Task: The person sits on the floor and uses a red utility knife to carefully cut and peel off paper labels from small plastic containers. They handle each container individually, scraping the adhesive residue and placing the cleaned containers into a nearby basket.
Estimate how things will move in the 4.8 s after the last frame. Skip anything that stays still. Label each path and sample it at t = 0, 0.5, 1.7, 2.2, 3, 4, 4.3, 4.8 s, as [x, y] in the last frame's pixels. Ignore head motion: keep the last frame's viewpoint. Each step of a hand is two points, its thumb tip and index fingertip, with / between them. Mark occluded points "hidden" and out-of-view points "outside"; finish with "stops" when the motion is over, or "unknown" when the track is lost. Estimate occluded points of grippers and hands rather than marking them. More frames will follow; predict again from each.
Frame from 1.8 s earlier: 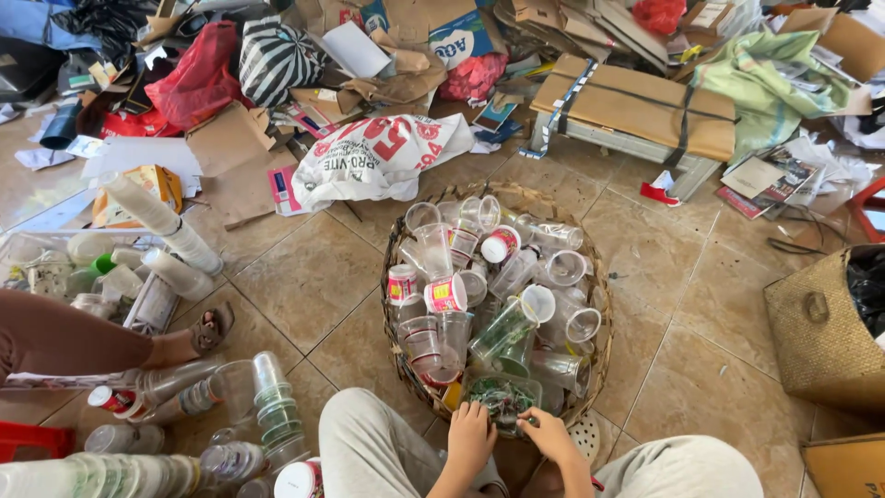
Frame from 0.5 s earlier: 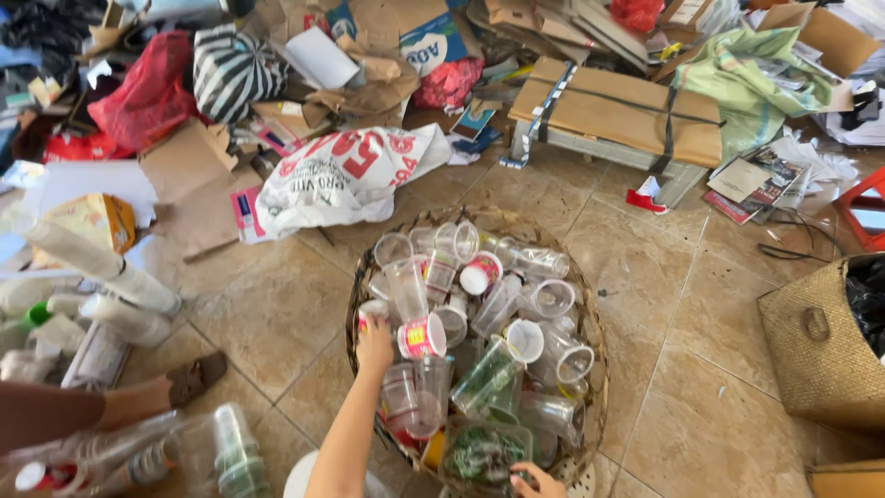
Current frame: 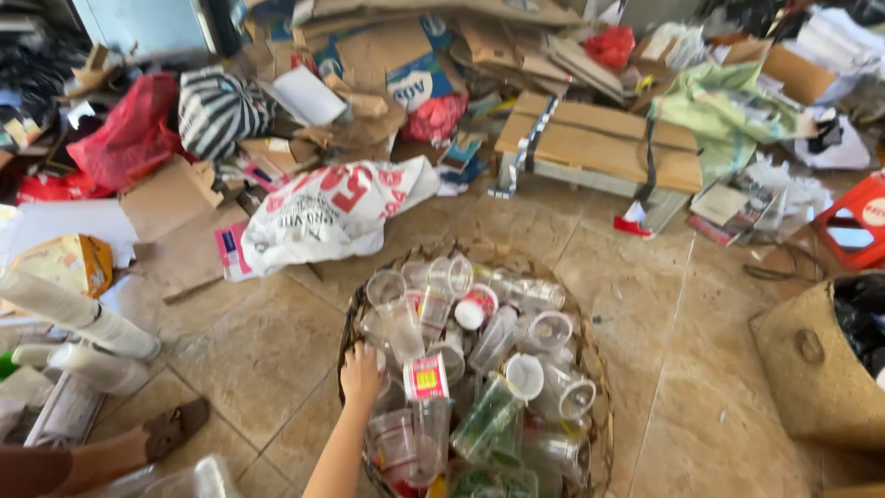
white plastic cup with pink label: [366, 358] [363, 376] outside outside outside outside outside outside
left hand: [379, 372]/[371, 350] [371, 386]/[345, 356] outside/[410, 483] outside outside/[445, 491] outside/[459, 493] outside outside

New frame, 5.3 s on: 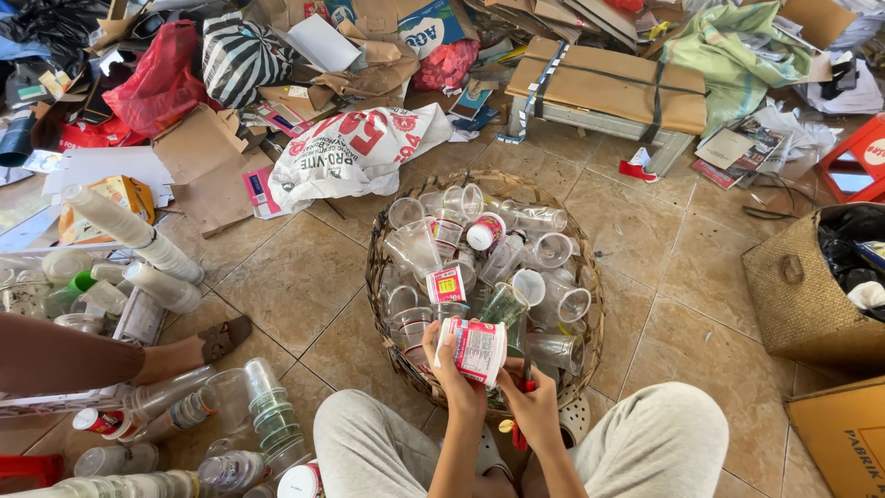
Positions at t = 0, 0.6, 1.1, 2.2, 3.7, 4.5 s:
red utility knife: [526, 394] [512, 392] [510, 410] [502, 391] [520, 380] [524, 386]
white plastic cup with pink label: [472, 350] [478, 355] [482, 355] [470, 364] [473, 370] [476, 373]
left hand: [450, 342]/[439, 322] [455, 339]/[449, 323] [457, 346]/[450, 312] [440, 348]/[452, 311] [440, 351]/[459, 339] [448, 350]/[452, 338]
right hand: [496, 374]/[495, 368] [497, 384]/[491, 366] [505, 374]/[500, 388] [487, 380]/[487, 393] [486, 382]/[505, 348] [489, 385]/[509, 361]

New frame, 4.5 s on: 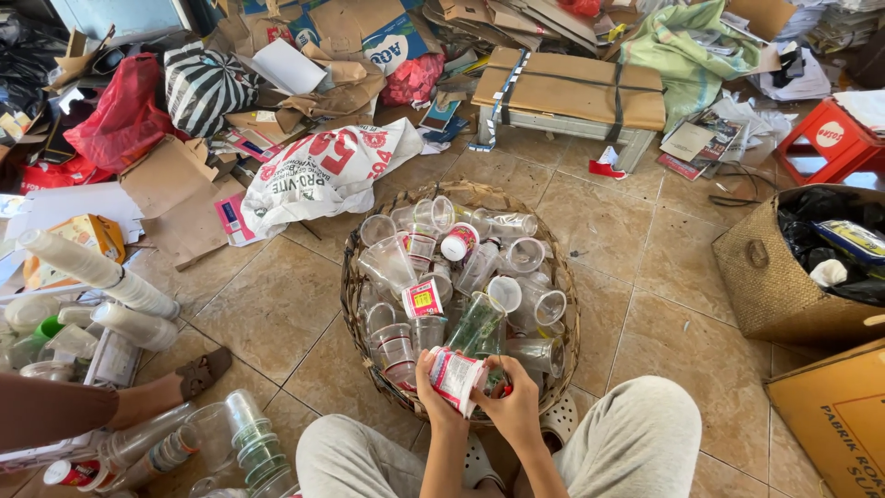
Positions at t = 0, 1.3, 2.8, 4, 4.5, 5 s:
red utility knife: [503, 389] [489, 401] [497, 399] [501, 389] [504, 404] [493, 402]
left hand: [426, 360]/[431, 347] [416, 362]/[431, 352] [436, 353]/[456, 355] [450, 356]/[469, 358] [422, 360]/[465, 346] [432, 360]/[442, 360]
right hand: [469, 391]/[487, 365] [452, 404]/[473, 368] [475, 395]/[478, 387] [482, 383]/[496, 397] [486, 378]/[480, 386] [474, 383]/[471, 395]

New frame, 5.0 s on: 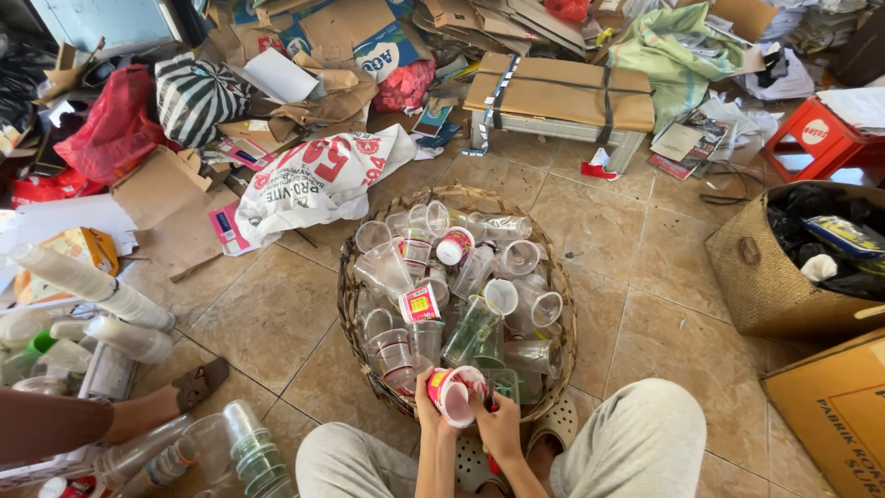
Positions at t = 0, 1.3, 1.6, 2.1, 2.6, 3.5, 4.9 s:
red utility knife: [491, 412] [496, 430] [498, 413] [496, 419] [496, 441] [560, 414] [549, 386]
white plastic cup with pink label: [455, 396] [455, 382] [460, 385] [457, 383] [462, 390] [396, 379] [467, 368]
left hand: [429, 370]/[440, 370] [423, 360]/[441, 354] [428, 360]/[445, 354] [428, 363]/[434, 355] [437, 368]/[445, 359] [362, 357]/[393, 340] [417, 360]/[449, 342]
right hand: [471, 393]/[469, 405] [482, 384]/[481, 412] [461, 404]/[472, 396] [462, 401]/[469, 396] [468, 393]/[473, 378] [526, 383]/[540, 368] [502, 394]/[558, 346]

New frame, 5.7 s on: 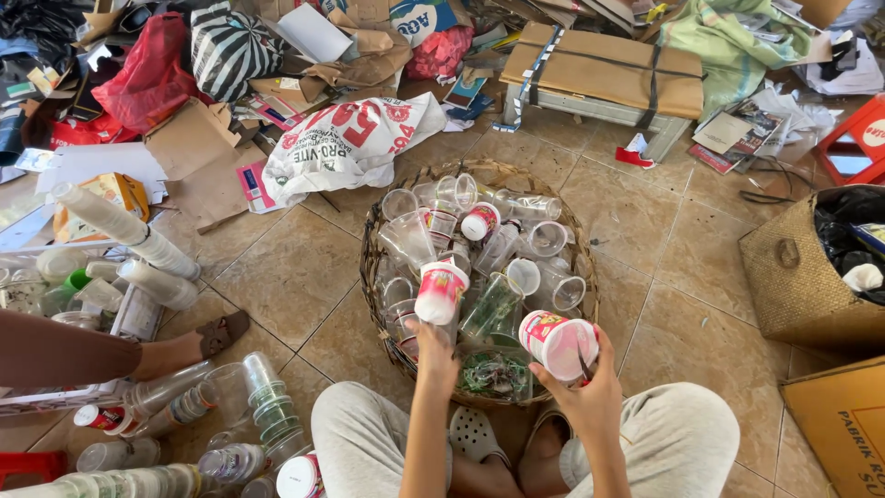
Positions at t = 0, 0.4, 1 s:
red utility knife: [586, 376] [575, 384] [574, 395]
white plastic cup with pink label: [441, 292] [454, 336] hidden
white plastic cup with pink label: [559, 344] [537, 336] [491, 330]
left hand: [406, 322]/[430, 314] [467, 328]/[498, 318] [470, 322]/[492, 316]
right hand: [534, 372]/[595, 330] [532, 382]/[575, 323] [544, 376]/[569, 356]

